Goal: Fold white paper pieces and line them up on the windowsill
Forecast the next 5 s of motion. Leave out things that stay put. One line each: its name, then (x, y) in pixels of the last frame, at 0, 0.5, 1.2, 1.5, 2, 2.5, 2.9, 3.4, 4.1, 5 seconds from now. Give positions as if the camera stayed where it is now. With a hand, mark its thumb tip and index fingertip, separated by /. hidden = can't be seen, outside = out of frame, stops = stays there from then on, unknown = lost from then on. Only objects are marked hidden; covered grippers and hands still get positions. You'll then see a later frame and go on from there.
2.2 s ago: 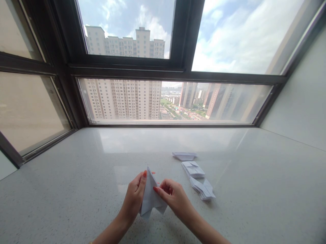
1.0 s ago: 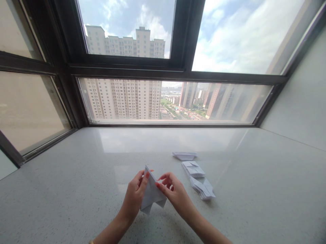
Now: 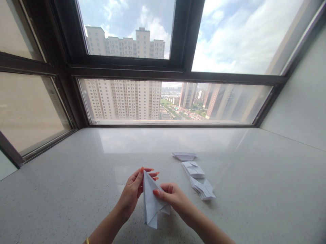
large white paper airplane: (153, 201) (154, 201) (174, 198) (182, 202) (193, 219) (185, 229) (204, 224) (221, 221) (220, 219) (223, 210)
left hand: (144, 169)/(151, 171) (148, 172)/(151, 176) (158, 183)/(155, 192) (165, 190)/(162, 199) (183, 227)/(178, 207) outside/(178, 204) outside/(181, 201) outside/(200, 223) outside/(213, 238) (163, 212)/(166, 203)
right hand: (155, 191)/(156, 202) (156, 192)/(156, 201) (170, 190)/(172, 187) (183, 199)/(179, 199) (193, 213)/(190, 216) (181, 224)/(181, 230) (204, 219)/(203, 226) (221, 216)/(227, 223) (227, 212)/(223, 195) (145, 195)/(139, 193)

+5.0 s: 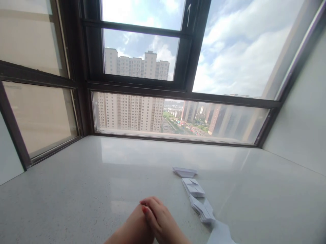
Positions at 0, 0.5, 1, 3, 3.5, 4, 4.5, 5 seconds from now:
right hand: (144, 210)/(138, 208) (143, 214)/(138, 205) (142, 217)/(138, 206) (141, 220)/(138, 208) stops

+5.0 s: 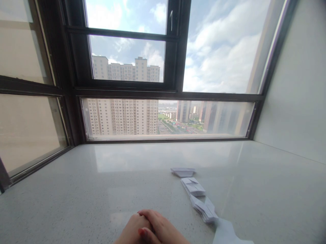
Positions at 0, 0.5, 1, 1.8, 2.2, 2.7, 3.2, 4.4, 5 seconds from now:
right hand: (140, 233)/(136, 217) (140, 232)/(136, 217) (140, 232)/(136, 217) (140, 232)/(136, 217) (140, 233)/(136, 217) (139, 231)/(136, 218) (142, 230)/(140, 214) (175, 172)/(175, 168) (175, 171)/(174, 169)

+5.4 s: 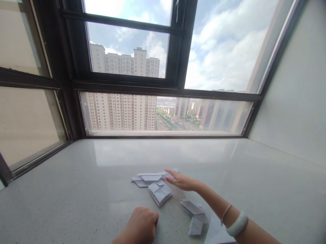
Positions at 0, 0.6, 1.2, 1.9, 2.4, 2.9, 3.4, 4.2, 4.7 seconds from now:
large white paper airplane: (216, 232) (216, 232) (216, 232) (172, 200) (173, 198) (173, 213) (174, 219) (172, 215) (175, 218)
small white paper airplane: hidden hidden (209, 223) (173, 185) (173, 184) (169, 187) (170, 194) (172, 190) (171, 186)
square folded white paper stack: (159, 192) (159, 192) (159, 192) (141, 188) (143, 191) (142, 194) (136, 193) (136, 191) (136, 190)
winged white origami bundle: (195, 216) (187, 209) (163, 205) (163, 205) (163, 205) (156, 207) (153, 210) (148, 216) hidden
white paper boat: (151, 176) (143, 171) stops
white paper boat: (142, 182) (132, 179) stops
left hand: (150, 224)/(154, 231) (151, 224)/(155, 231) (152, 218)/(157, 224) (153, 201)/(152, 188) (147, 196)/(147, 186) (148, 197)/(146, 184) (165, 215)/(168, 212) (143, 195)/(147, 185) (173, 223)/(174, 202)
right hand: (167, 179)/(166, 170) (199, 219)/(181, 191) (203, 219)/(189, 191) (170, 189)/(170, 179) (173, 182)/(173, 178) (171, 186)/(165, 180) (166, 192)/(163, 188) (169, 189)/(165, 184) (176, 180)/(174, 174)

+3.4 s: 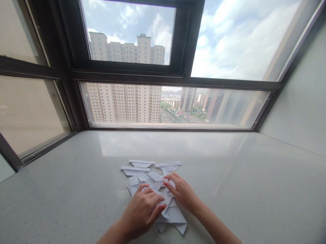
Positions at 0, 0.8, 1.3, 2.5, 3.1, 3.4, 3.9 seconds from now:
large white paper airplane: (172, 213) (171, 207) (173, 211) (115, 194) (92, 191) (92, 191) (82, 196)
small white paper airplane: (171, 186) (172, 183) (172, 178) (164, 181) (147, 186) (139, 188) (126, 192)
square folded white paper stack: (135, 184) (135, 182) (135, 181) (132, 178) (109, 174) (109, 174) (98, 178)
winged white origami bundle: (151, 202) (146, 207) hidden (150, 214) (121, 203) (109, 198) (115, 201)
white paper boat: (142, 163) (142, 163) (142, 163) (142, 163) (142, 163) (142, 163) (129, 157)
white paper boat: (134, 171) (134, 171) (134, 171) (129, 169) (115, 164) (115, 164) (109, 163)
white paper boat: (168, 165) (168, 165) (167, 166) (157, 168) (151, 168) (152, 168) (140, 169)
left hand: (164, 206)/(168, 203) (143, 185)/(147, 176) (172, 214)/(174, 195) (165, 195)/(165, 178) (146, 182)/(147, 169) (155, 180)/(154, 166) (141, 164)/(140, 156)
right hand: (166, 184)/(163, 180) (170, 181)/(166, 176) (178, 173)/(175, 166) (178, 168)/(177, 163) (175, 169)/(175, 165) stops

